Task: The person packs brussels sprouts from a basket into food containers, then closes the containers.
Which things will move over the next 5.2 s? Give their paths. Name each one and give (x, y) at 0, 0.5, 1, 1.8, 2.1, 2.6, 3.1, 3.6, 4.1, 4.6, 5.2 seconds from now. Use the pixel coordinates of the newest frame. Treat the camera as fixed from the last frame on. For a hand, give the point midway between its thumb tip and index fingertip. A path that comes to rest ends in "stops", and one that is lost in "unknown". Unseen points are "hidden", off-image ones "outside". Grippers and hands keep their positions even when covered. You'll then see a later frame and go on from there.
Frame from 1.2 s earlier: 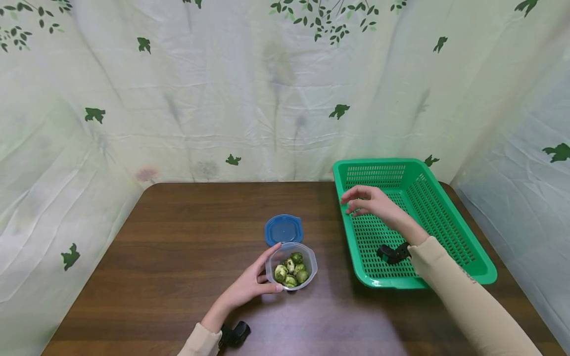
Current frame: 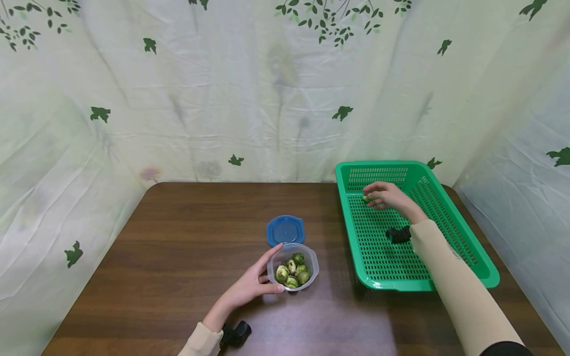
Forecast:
green brussels sprout: (368, 199) (368, 199) (368, 199) (370, 197) (370, 196) (371, 194) (369, 196) (370, 201) (364, 207) (346, 215) (320, 229)
right hand: (358, 192) (362, 191) (362, 191) (363, 191) (364, 190) (364, 188) (363, 192) (362, 196) (356, 202) (338, 212) (312, 225)

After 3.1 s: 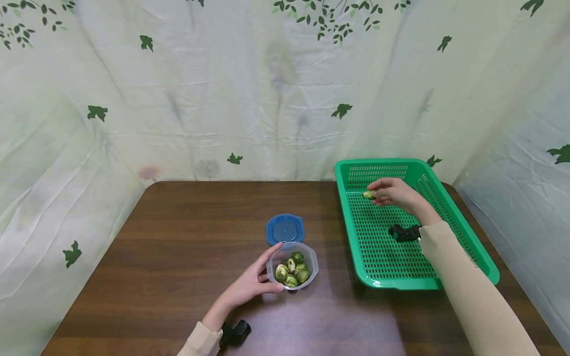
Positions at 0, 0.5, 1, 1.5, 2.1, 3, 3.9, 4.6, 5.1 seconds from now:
green brussels sprout: (369, 195) (369, 199) (363, 205) (346, 214) (319, 228) (291, 251) (285, 257) stops
right hand: (362, 190) (361, 195) (355, 200) (337, 211) (311, 224) (284, 247) (290, 245) (313, 228) (335, 224)

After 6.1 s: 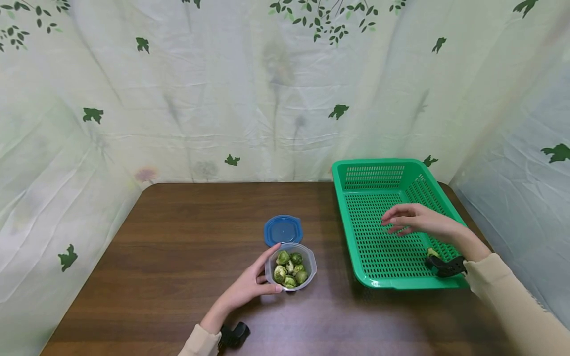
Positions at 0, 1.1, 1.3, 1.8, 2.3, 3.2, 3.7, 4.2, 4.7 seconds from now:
green brussels sprout: (433, 254) (433, 254) (433, 254) (433, 254) (432, 256) (410, 252) (402, 251) (397, 242) (385, 236)
right hand: (378, 221) (406, 238) (408, 240) (406, 246) (406, 250) (398, 249) (392, 246) (389, 238) (375, 233)

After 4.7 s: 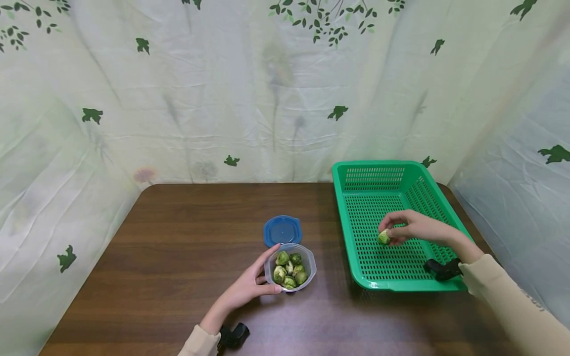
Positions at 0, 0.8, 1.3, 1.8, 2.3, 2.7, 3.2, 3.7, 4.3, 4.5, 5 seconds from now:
green brussels sprout: (385, 237) (353, 241) (326, 252) (307, 261) (294, 268) (291, 270) stops
right hand: (375, 234) (344, 240) (317, 249) (296, 257) (285, 264) (283, 263) (286, 251) (288, 235) (290, 227) stops

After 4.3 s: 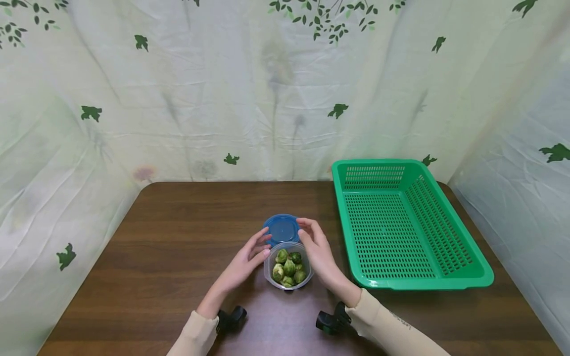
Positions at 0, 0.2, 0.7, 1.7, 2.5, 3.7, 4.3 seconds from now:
blue plastic lid: (282, 229) (282, 229) (282, 229) (286, 223) (289, 239) (290, 265) (290, 265)
left hand: (261, 240) (257, 231) (255, 225) (258, 218) (263, 236) (263, 259) (270, 263)
right hand: (290, 225) (291, 225) (292, 223) (296, 219) (298, 231) (295, 250) (295, 252)

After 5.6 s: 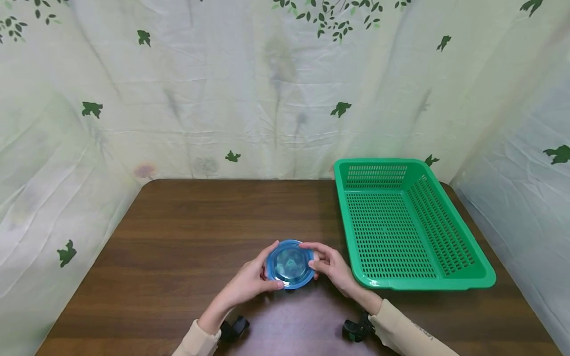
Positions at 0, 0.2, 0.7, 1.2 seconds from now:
left hand: (274, 263) (274, 261) (273, 261) (268, 249)

